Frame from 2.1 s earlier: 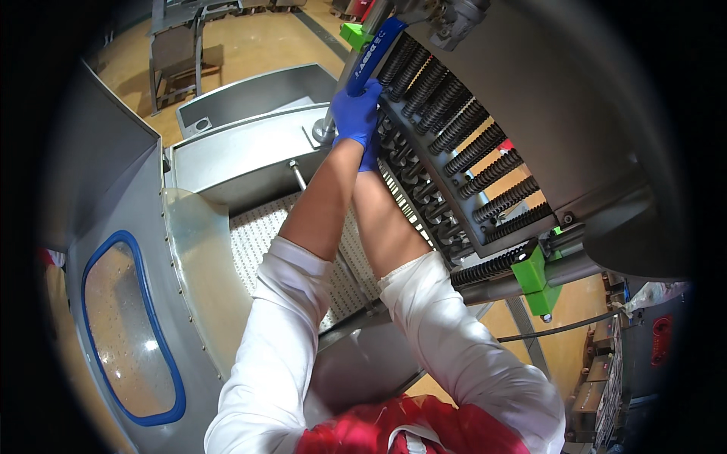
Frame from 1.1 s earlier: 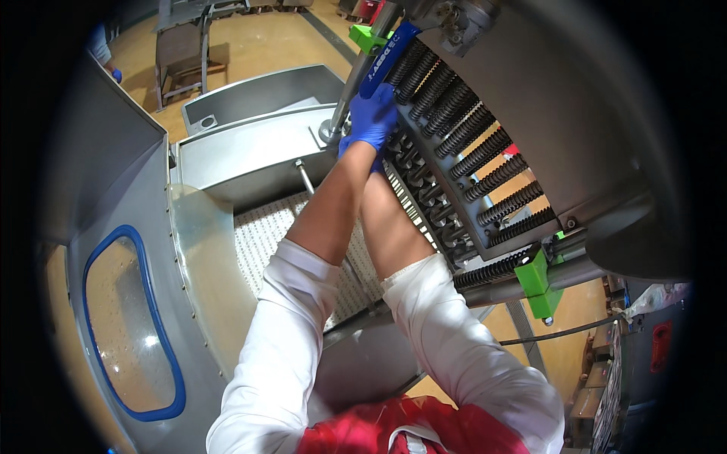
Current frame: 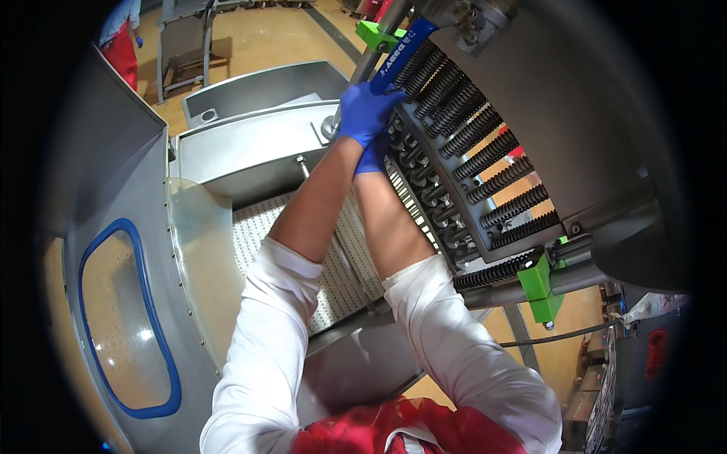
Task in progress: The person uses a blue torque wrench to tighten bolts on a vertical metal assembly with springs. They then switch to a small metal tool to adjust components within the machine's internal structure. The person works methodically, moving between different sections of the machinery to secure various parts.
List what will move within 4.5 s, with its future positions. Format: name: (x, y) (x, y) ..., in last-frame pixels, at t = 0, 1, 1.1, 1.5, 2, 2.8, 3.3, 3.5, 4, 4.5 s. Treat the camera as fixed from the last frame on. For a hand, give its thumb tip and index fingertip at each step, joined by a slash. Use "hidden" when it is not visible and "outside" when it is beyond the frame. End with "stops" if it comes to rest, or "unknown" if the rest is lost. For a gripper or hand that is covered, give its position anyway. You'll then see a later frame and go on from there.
small metal T-handle socket wrench: hidden (359, 110) (359, 111) (368, 121) (378, 132) hidden hidden hidden (366, 116) hidden
left hand: (401, 96)/(395, 94) (404, 100)/(400, 91) (405, 99)/(402, 92) (400, 88)/(397, 80) (403, 96)/(391, 81) (401, 97)/(395, 89) (411, 97)/(399, 91) (394, 88)/(387, 88) (391, 81)/(382, 84) (404, 95)/(397, 95)
right hand: (384, 119)/(379, 101) (375, 117)/(367, 107) (375, 117)/(367, 108) (381, 117)/(372, 107) (391, 118)/(381, 107) (382, 113)/(372, 104) (363, 116)/(373, 106) (361, 113)/(371, 101) (380, 110)/(372, 105) (379, 113)/(369, 104)

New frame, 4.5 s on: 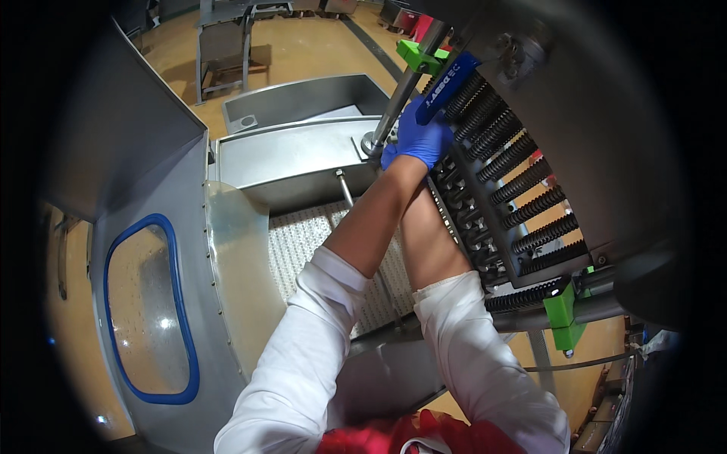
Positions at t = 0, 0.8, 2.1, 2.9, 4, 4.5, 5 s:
left hand: (446, 118)/(440, 118) (442, 123)/(439, 119) (440, 113)/(430, 95) (430, 106)/(427, 98) (405, 121)/(397, 113) (393, 137)/(386, 131) (363, 107)/(364, 108)
right hand: (420, 134)/(411, 124) (425, 132)/(415, 121) (429, 136)/(419, 125) (422, 137)/(408, 129) (456, 433)/(455, 435) outside (441, 446)/(439, 449)

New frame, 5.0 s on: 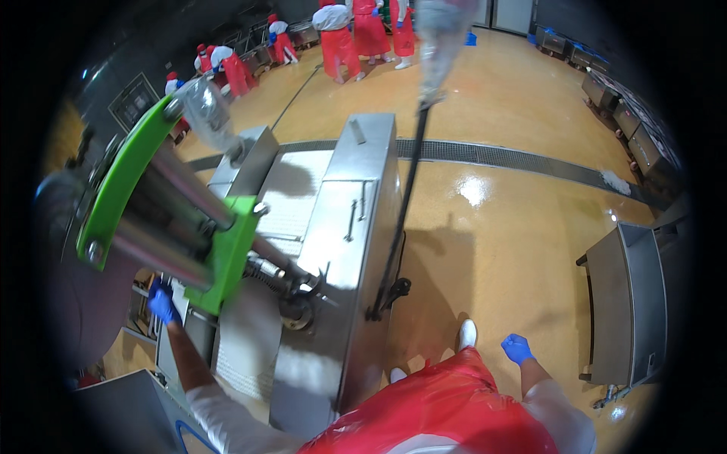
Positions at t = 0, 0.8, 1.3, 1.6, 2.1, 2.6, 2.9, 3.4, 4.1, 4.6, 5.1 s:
small metal T-handle socket wrench: hidden hidden hidden hidden (415, 114) (398, 84) (386, 127) (358, 169) (350, 189) (350, 199) (346, 205)
left hand: (155, 281)/(159, 277) (444, 271)/(448, 264) (347, 212)/(342, 214) (345, 217)/(342, 217) (411, 112)/(409, 107) (410, 102)/(404, 91) (381, 128)/(377, 127) (357, 168)/(352, 173) (349, 181)/(347, 192) (350, 204)/(340, 200) (343, 209)/(341, 213)
right hand: (504, 343)/(506, 347) (505, 248)/(505, 250) (549, 236)/(549, 238) (539, 226)/(543, 232) (412, 111)/(416, 119) (405, 88)/(399, 94) (393, 123)/(387, 126) (373, 162)/(362, 170) (356, 181)/(352, 189) (359, 189)/(358, 194) (356, 196)/(349, 200)

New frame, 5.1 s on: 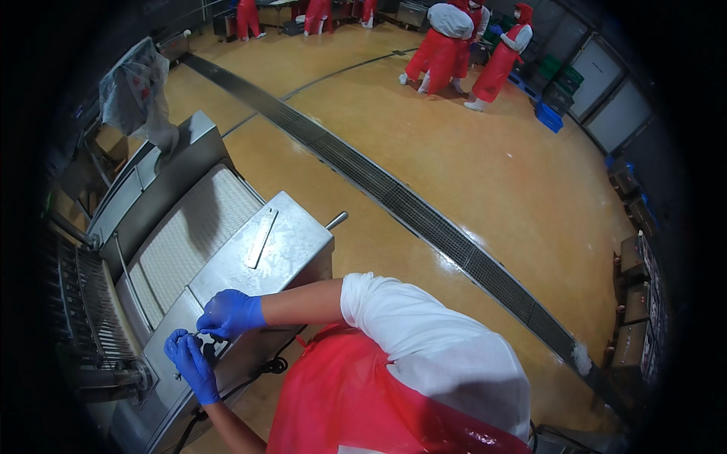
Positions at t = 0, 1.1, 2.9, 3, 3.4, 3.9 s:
small metal T-handle socket wrench: (198, 336) (194, 332) (331, 442) (324, 449) outside outside
left hand: (192, 340)/(192, 338) (191, 335)/(194, 333) (324, 449)/(321, 445) outside/(317, 450) outside outside
right hand: (210, 334)/(207, 328) (212, 323)/(195, 325) (341, 444)/(334, 436) (336, 451)/(330, 443) outside outside

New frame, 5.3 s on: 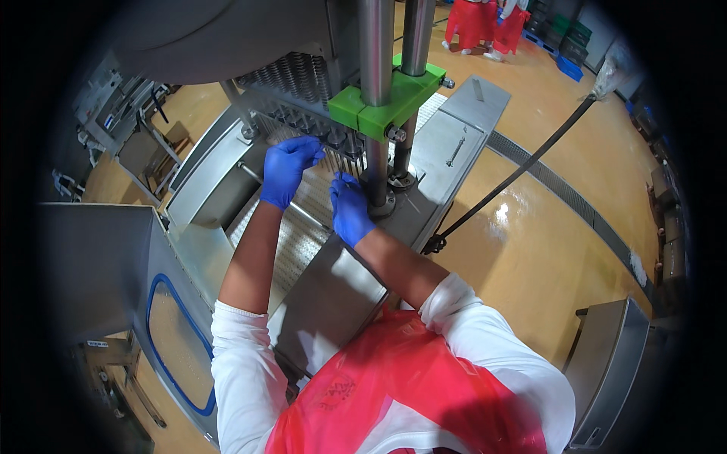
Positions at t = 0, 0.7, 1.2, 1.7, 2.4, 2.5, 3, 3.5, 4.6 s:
small metal T-handle socket wrench: hidden (320, 150) (331, 155) (343, 161) (330, 153) (330, 154) (335, 153) (335, 153) hidden
left hand: (312, 145)/(316, 139) (337, 148)/(339, 141) (344, 148)/(345, 140) (339, 139)/(342, 131) (341, 147)/(341, 142) (340, 149)/(339, 143) (346, 147)/(345, 141) (343, 148)/(343, 142) (322, 113)/(323, 105)
right hand: (335, 181)/(337, 174) (345, 165)/(343, 158) (343, 158)/(337, 151) (353, 153)/(339, 152) (357, 151)/(342, 147) (353, 151)/(338, 148) (357, 153)/(334, 150) (358, 155)/(333, 151) (361, 150)/(343, 157)

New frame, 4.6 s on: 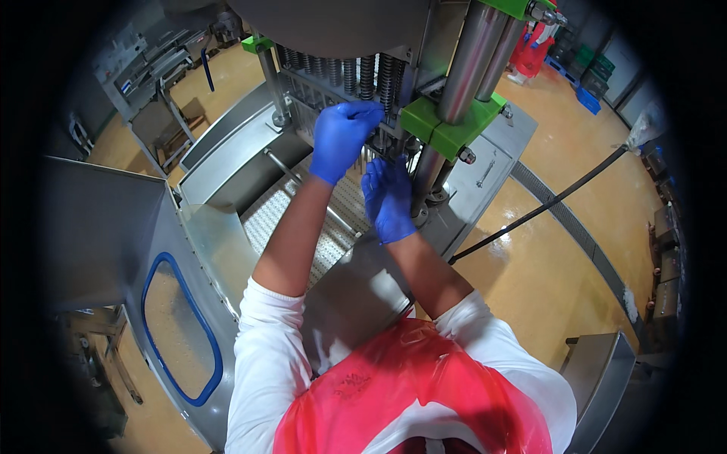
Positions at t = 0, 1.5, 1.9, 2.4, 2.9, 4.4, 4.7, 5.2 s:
small metal fitting: hidden (519, 156) (495, 150) hidden hidden hidden hidden hidden
left hand: (378, 115)/(377, 107) (463, 230)/(459, 223) (492, 154)/(484, 152) (515, 159)/(512, 160) (341, 150)/(345, 134) (355, 120)/(358, 111) (358, 119)/(361, 108) (371, 127)/(375, 114)
right hand: (403, 158)/(383, 162) (370, 177)/(361, 163) (370, 193)/(357, 186) (363, 196)/(351, 191) (383, 160)/(365, 162) (350, 171)/(349, 167) (353, 170)/(351, 166) (357, 166)/(355, 163)

